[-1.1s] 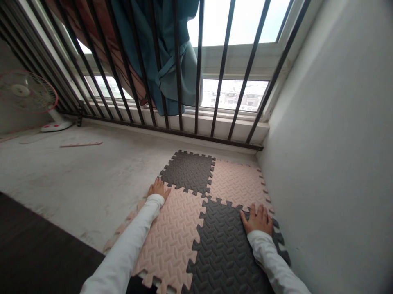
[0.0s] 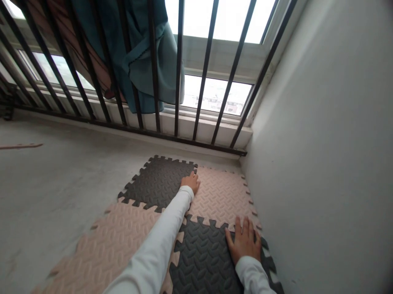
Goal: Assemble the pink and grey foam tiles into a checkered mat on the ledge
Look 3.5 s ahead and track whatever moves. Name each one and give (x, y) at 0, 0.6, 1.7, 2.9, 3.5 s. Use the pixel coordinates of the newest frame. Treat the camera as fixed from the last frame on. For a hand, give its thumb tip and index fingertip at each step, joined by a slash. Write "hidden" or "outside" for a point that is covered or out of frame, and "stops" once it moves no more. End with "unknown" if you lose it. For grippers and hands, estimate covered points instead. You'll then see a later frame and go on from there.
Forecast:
left hand: (200, 181)/(197, 178) (202, 175)/(199, 171) (158, 213)/(160, 202) outside outside
right hand: (227, 229)/(238, 217) (226, 230)/(237, 217) (227, 228)/(237, 215) (225, 232)/(233, 220) outside

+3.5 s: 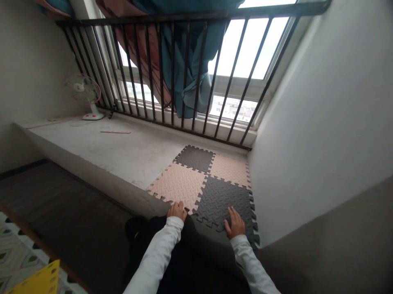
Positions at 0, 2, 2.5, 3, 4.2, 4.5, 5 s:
pink foam tile: (179, 186) (167, 193) (159, 162) (151, 133) (187, 164) (186, 160) (177, 144)
grey foam tile: (195, 158) (195, 158) (195, 158) (195, 158) (195, 158) (179, 169) (177, 149)
grey foam tile: (225, 206) (217, 223) (217, 221) (217, 223) stops
left hand: (183, 211)/(182, 207) (169, 212)/(171, 208) unknown
right hand: (227, 220)/(228, 208) (228, 205)/(227, 207) stops

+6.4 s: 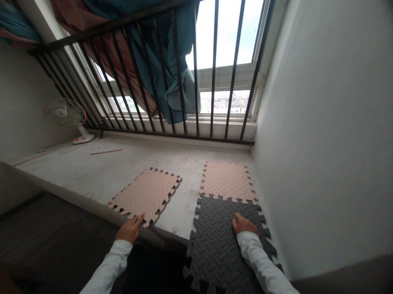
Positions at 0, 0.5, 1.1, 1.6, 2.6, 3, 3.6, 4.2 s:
pink foam tile: (146, 194) (146, 195) (143, 188) (142, 182) (134, 186) (134, 186) hidden hidden
pink foam tile: (228, 180) (228, 180) (228, 180) (228, 180) (229, 175) (178, 175) (141, 186) (139, 184)
left hand: (135, 224)/(144, 216) (142, 219)/(145, 213) (138, 209)/(141, 205) (162, 194)/(164, 189) (209, 180)/(209, 178) (148, 167)/(149, 164) (154, 212)/(149, 207) (146, 206)/(142, 206)

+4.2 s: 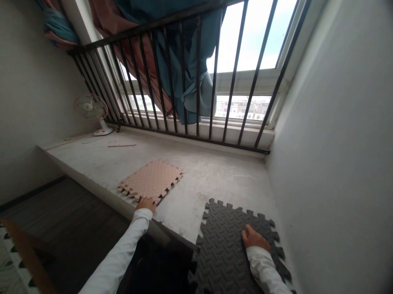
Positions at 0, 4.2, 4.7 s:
grey foam tile: (236, 246) (206, 209) (238, 227)
left hand: (155, 203)/(151, 202) outside (210, 292)/(211, 266)
right hand: (245, 230)/(244, 234) (248, 244)/(249, 240) (252, 275)/(259, 254)

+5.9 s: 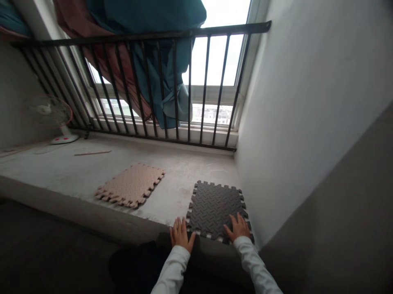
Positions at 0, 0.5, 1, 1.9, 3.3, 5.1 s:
pink foam tile: (131, 184) (132, 184) (157, 192) (169, 198) stops
left hand: (188, 229)/(182, 217) (135, 206)/(131, 204) (176, 210)/(174, 209) (186, 225)/(189, 215) (185, 225)/(187, 217) unknown
right hand: (226, 224)/(230, 214) (229, 210)/(230, 206) stops

